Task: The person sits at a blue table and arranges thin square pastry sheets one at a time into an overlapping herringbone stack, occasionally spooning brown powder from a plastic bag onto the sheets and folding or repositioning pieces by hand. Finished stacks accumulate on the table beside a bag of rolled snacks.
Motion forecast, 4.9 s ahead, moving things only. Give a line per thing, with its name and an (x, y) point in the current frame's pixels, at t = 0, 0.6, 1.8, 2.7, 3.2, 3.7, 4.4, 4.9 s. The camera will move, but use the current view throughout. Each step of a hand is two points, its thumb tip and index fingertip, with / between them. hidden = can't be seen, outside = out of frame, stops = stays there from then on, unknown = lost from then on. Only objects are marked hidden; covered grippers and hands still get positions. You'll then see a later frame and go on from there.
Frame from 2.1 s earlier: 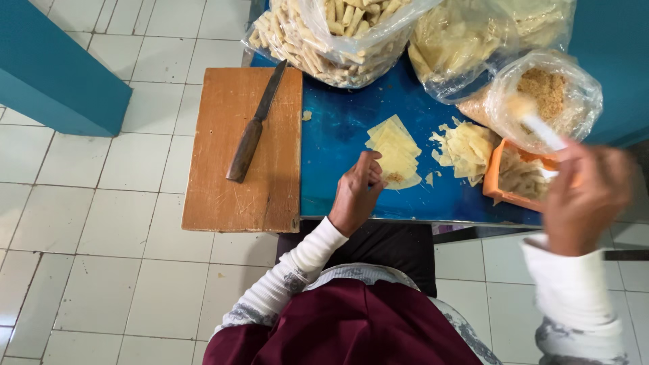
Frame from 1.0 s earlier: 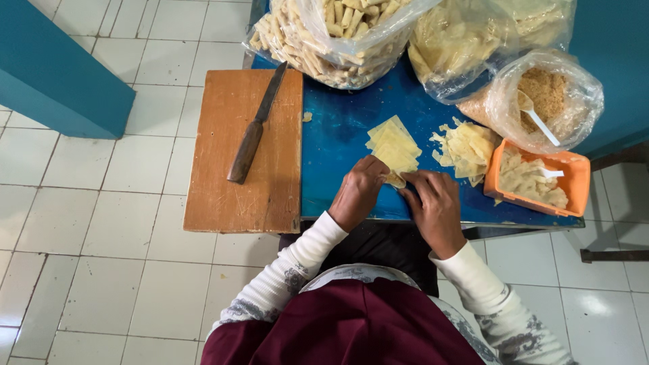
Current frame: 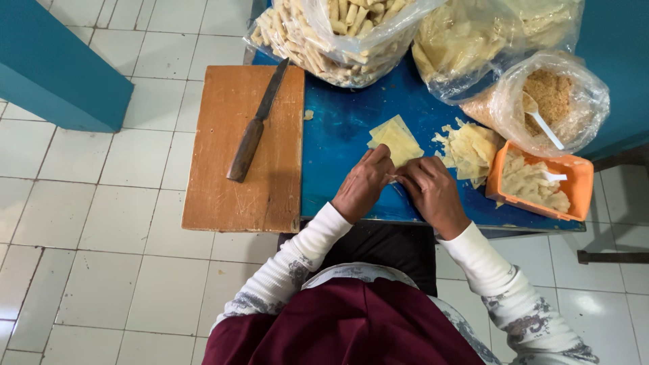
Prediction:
white plastic spoon: (540, 121) (540, 121) (540, 121) (546, 111) (567, 118) (558, 131) (430, 162) (418, 167)
thin yellow pastry sheet: (399, 162) (401, 165) (462, 61) hidden hidden hidden hidden hidden
left hand: (394, 179)/(389, 174) (391, 169)/(388, 169) (385, 198)/(385, 174) (360, 163)/(351, 145) (370, 165)/(361, 163) (382, 176)/(374, 174) (379, 176)/(373, 173) (376, 173)/(373, 171)
right hand: (399, 177)/(400, 172) (412, 177)/(404, 165) (457, 75)/(480, 41) (560, 130)/(571, 130) (588, 140)/(588, 144) (578, 145)/(576, 138) (459, 166)/(454, 162) (446, 169)/(443, 161)

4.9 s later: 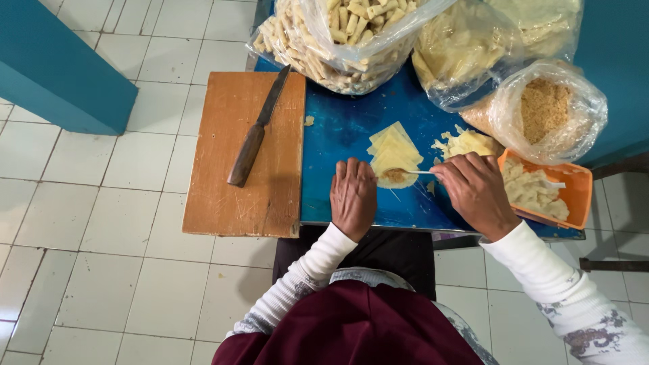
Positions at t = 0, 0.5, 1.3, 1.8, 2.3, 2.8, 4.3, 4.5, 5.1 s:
white plastic spoon: (411, 173) (518, 144) (538, 140) stops
thin yellow pastry sheet: (394, 170) (394, 170) (397, 171) (396, 168) (398, 162) (398, 165) (394, 160) (388, 149) (481, 68)
left hand: (371, 178)/(368, 177) (372, 174)/(369, 178) (382, 180)/(377, 172) (394, 185)/(386, 169) (386, 167)/(387, 167) (391, 181)/(389, 173) (388, 178)/(382, 164) (386, 189)/(388, 171) (385, 203)/(385, 174)
right hand: (438, 176)/(435, 168) (546, 162)/(544, 168) (417, 182)/(420, 173) (409, 181)/(407, 174) (404, 166)/(403, 161) (402, 178)/(399, 170) (408, 170)/(396, 147) (410, 150)/(387, 125) (470, 78)/(497, 51)

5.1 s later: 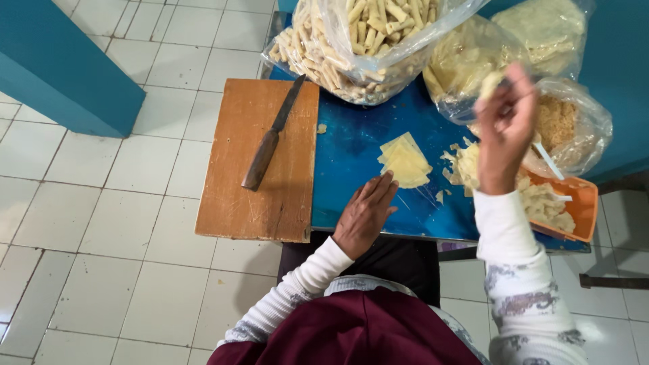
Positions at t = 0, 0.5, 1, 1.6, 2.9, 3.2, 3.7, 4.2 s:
white plastic spoon: (542, 154) (545, 152) (547, 151) (561, 139) (528, 142) (555, 150) (556, 149) (431, 175)
left hand: (395, 210)/(396, 181) (386, 219)/(367, 176) (371, 212)/(378, 205) (388, 185)/(378, 176) (388, 179)/(385, 170) stops
right hand: (484, 92)/(509, 68) (577, 35)/(566, 36) (555, 167)/(562, 163) (576, 156)/(574, 152) (548, 162)/(543, 149) (568, 163)/(566, 160) (575, 168)/(570, 159) (450, 181)/(447, 174)

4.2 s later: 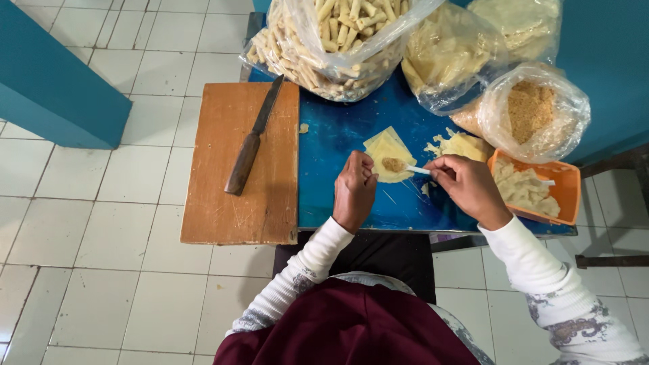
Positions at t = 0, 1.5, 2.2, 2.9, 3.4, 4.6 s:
white plastic spoon: (413, 168) (412, 164) (413, 161) (537, 127) (528, 139) (528, 139)
left hand: (373, 174)/(369, 164) (372, 175)/(370, 157) (373, 174)/(370, 155) (380, 176)/(376, 157) (384, 183)/(378, 159) (381, 164)/(380, 166)
right hand: (431, 173)/(428, 166) (434, 163)/(430, 160) (431, 159)/(425, 157) (565, 133)/(559, 130) (410, 178)/(416, 168) (398, 161)/(396, 156)

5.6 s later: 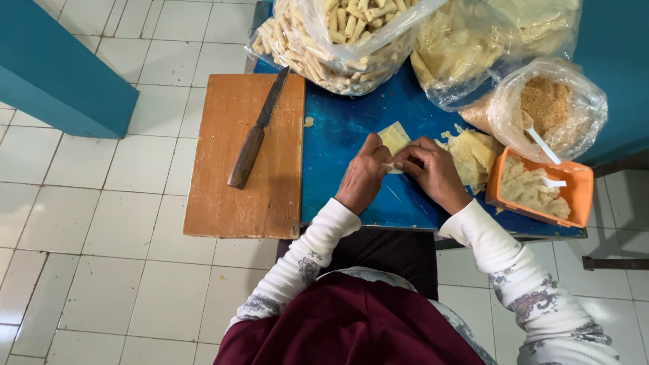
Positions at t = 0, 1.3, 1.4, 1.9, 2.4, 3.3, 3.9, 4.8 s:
white plastic spoon: (538, 139) (538, 139) (538, 139) (538, 139) (538, 139) (541, 145) (529, 139) (414, 155)
thin yellow pastry sheet: (393, 159) (388, 141) (385, 141) outside hidden hidden hidden hidden
left hand: (388, 168)/(385, 161) (370, 182)/(381, 160) (369, 181)/(380, 159) (381, 188)/(385, 165) (386, 226)/(383, 186) (381, 167)/(371, 159) (375, 164)/(375, 159) (382, 160)/(376, 151)
right hand: (397, 165)/(398, 158) (411, 144)/(381, 113) (392, 150)/(382, 117) (441, 14)/outside (584, 91)/(573, 87) (560, 158)/(557, 152) (557, 155)/(550, 149) (440, 153)/(436, 152)

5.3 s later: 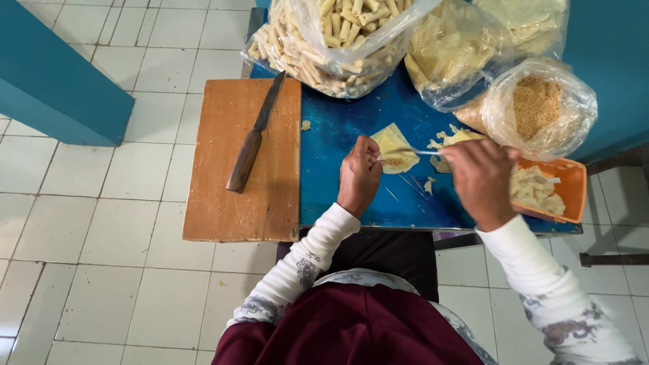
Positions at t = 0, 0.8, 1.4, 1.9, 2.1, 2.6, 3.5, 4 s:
white plastic spoon: (418, 152) (534, 130) stops
thin yellow pastry sheet: (394, 155) (396, 153) (393, 152) (395, 149) (394, 149) (394, 150) (387, 149) (381, 136)
left hand: (379, 161)/(375, 152) (386, 163)/(388, 151) (384, 163)/(388, 154) (385, 158)/(386, 158) (381, 154)/(387, 149) (389, 155)/(384, 155) (375, 168)/(382, 153) (375, 177)/(382, 159)
right hand: (447, 153)/(446, 154) (422, 162)/(419, 150) (403, 174)/(408, 154) (405, 156)/(405, 151) (400, 153)/(405, 147) (400, 162)/(399, 152) (403, 161)/(391, 146) (396, 133)/(372, 110)

